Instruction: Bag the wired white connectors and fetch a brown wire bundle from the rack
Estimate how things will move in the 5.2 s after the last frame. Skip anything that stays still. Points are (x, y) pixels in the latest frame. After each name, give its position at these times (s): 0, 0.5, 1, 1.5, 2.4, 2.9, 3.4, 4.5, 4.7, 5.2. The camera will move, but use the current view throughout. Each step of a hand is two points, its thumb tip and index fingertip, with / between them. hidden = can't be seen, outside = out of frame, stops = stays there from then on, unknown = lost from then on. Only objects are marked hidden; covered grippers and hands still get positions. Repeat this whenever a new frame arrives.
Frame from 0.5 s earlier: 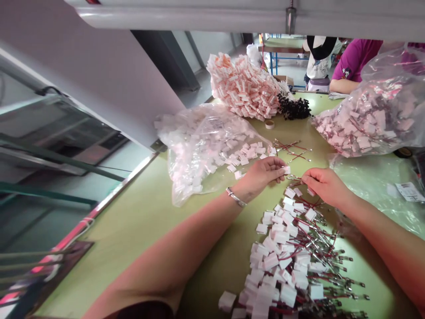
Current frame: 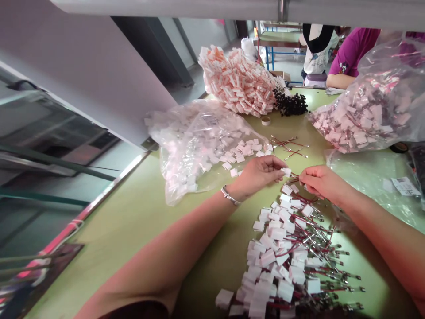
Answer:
white connector: (286, 171) (294, 184) hidden hidden hidden hidden hidden hidden hidden hidden
white connector: hidden hidden hidden (246, 171) (281, 169) (286, 172) (287, 175) hidden hidden hidden
left hand: (287, 174)/(286, 171) (295, 185)/(294, 183) (245, 165)/(243, 170) (243, 173)/(247, 174) (279, 167)/(282, 164) (288, 173)/(285, 170) (283, 177)/(285, 169) (279, 169)/(284, 166) (281, 170)/(284, 166) (281, 172)/(285, 169)
right hand: (299, 178)/(303, 187) (303, 171)/(310, 182) (301, 171)/(301, 174) (304, 170)/(304, 172) (294, 180)/(295, 187) (294, 182)/(299, 190) (290, 187)/(296, 196) (298, 171)/(298, 173) (296, 174)/(297, 177) (296, 178)/(299, 182)

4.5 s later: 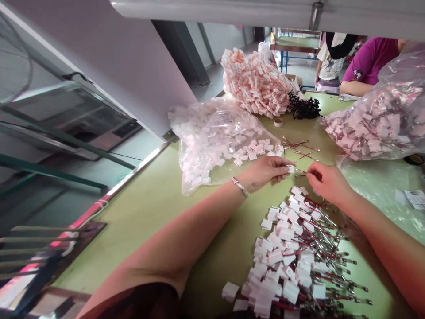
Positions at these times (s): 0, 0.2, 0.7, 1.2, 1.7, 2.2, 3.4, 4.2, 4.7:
white connector: (291, 168) (292, 169) (293, 171) (292, 181) (299, 181) hidden hidden hidden hidden
short red wire: (302, 173) (302, 173) (302, 175) (302, 187) (305, 185) hidden hidden hidden hidden
white connector: hidden hidden hidden hidden hidden hidden (292, 164) (296, 172) (296, 174)
left hand: (291, 170)/(295, 167) (293, 171)/(296, 168) (293, 173)/(296, 171) (292, 181)/(297, 180) (302, 183)/(302, 183) (282, 154)/(277, 154) (292, 166)/(294, 162) (295, 172)/(300, 171) (298, 176)/(299, 173)
right hand: (309, 174)/(308, 176) (307, 177)/(308, 180) (307, 180)/(309, 185) (302, 189)/(307, 195) (303, 184)/(306, 191) (310, 175)/(313, 184) (307, 172)/(306, 174) (310, 175)/(308, 179) (305, 177)/(304, 180)

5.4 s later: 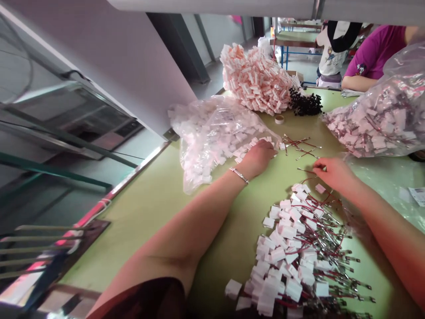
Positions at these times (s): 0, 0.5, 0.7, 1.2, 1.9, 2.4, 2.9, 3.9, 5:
small bunch of loose red wires: (300, 145) (300, 145) (300, 145) (300, 145) (300, 145) (300, 145) (300, 145) (300, 145) (291, 143)
white connector: hidden (276, 154) (292, 161) (296, 166) (293, 167) (294, 168) (298, 176) hidden (281, 149)
short red wire: (306, 171) (307, 162) (304, 166) (307, 169) (303, 173) (304, 170) (304, 176) (307, 158) hidden
left hand: (274, 156)/(277, 158) (279, 158)/(278, 157) (291, 160)/(291, 159) (294, 165)/(295, 164) (294, 165)/(295, 166) (295, 165)/(296, 167) (302, 175)/(300, 175) (282, 157)/(286, 158) (276, 149)/(280, 152)
right hand: (314, 171)/(312, 172) (314, 166)/(314, 168) (310, 170)/(309, 172) (312, 169)/(310, 172) (310, 174)/(307, 177) (313, 171)/(310, 174) (308, 176)/(307, 179) (316, 159)/(318, 160) (291, 148)/(297, 141)

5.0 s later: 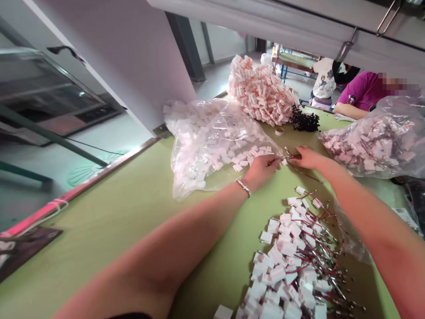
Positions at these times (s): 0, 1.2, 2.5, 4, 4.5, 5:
small bunch of loose red wires: (292, 157) (304, 172) (332, 150) (335, 170) (402, 177) (420, 190)
left hand: (280, 161)/(283, 165) (285, 170)/(287, 174) (314, 160)/(310, 157) (322, 160)/(319, 161) (380, 199)/(380, 194) (395, 202)/(369, 206)
right hand: (291, 161)/(297, 156) (311, 178)/(310, 176) (327, 159)/(326, 163) (326, 166)/(324, 168) (377, 158)/(363, 162) (387, 179)/(360, 179)

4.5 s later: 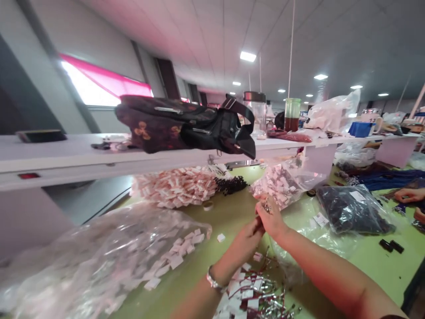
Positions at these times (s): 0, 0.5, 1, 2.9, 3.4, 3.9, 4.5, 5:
bunch of wired white connectors: (256, 282) (256, 282) (256, 282) (256, 282) (256, 282) (256, 282) (256, 282) (242, 296)
small bunch of loose red wires: (264, 211) (263, 218) (278, 164) (90, 131) (122, 142) stops
left hand: (269, 228)/(272, 223) (270, 227)/(265, 238) (256, 223)/(264, 217) (173, 243)/(186, 238) (169, 239)/(183, 235) (200, 250)/(203, 251) outside outside/(247, 314)
right hand: (258, 202)/(256, 207) (256, 218)/(254, 223) (272, 163)/(277, 172) (118, 144)/(128, 137) unknown

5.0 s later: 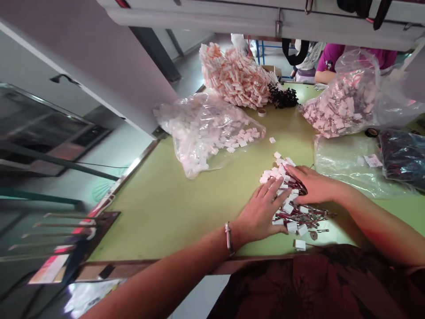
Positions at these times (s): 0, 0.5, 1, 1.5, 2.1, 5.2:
bunch of wired white connectors: (282, 180) (283, 165) (317, 143) (348, 130) (393, 110) hidden
clear bag of wired connectors: (342, 102) (342, 102) (342, 102) (372, 102) (338, 104) (336, 109)
left hand: (286, 231)/(289, 189) (286, 217)/(293, 171) (292, 134)/(298, 118) (373, 94)/(412, 74) (352, 127)/(364, 123) (350, 61)/(348, 52)
right hand: (296, 204)/(286, 166) (290, 182)/(285, 158) (323, 147)/(321, 145) unknown

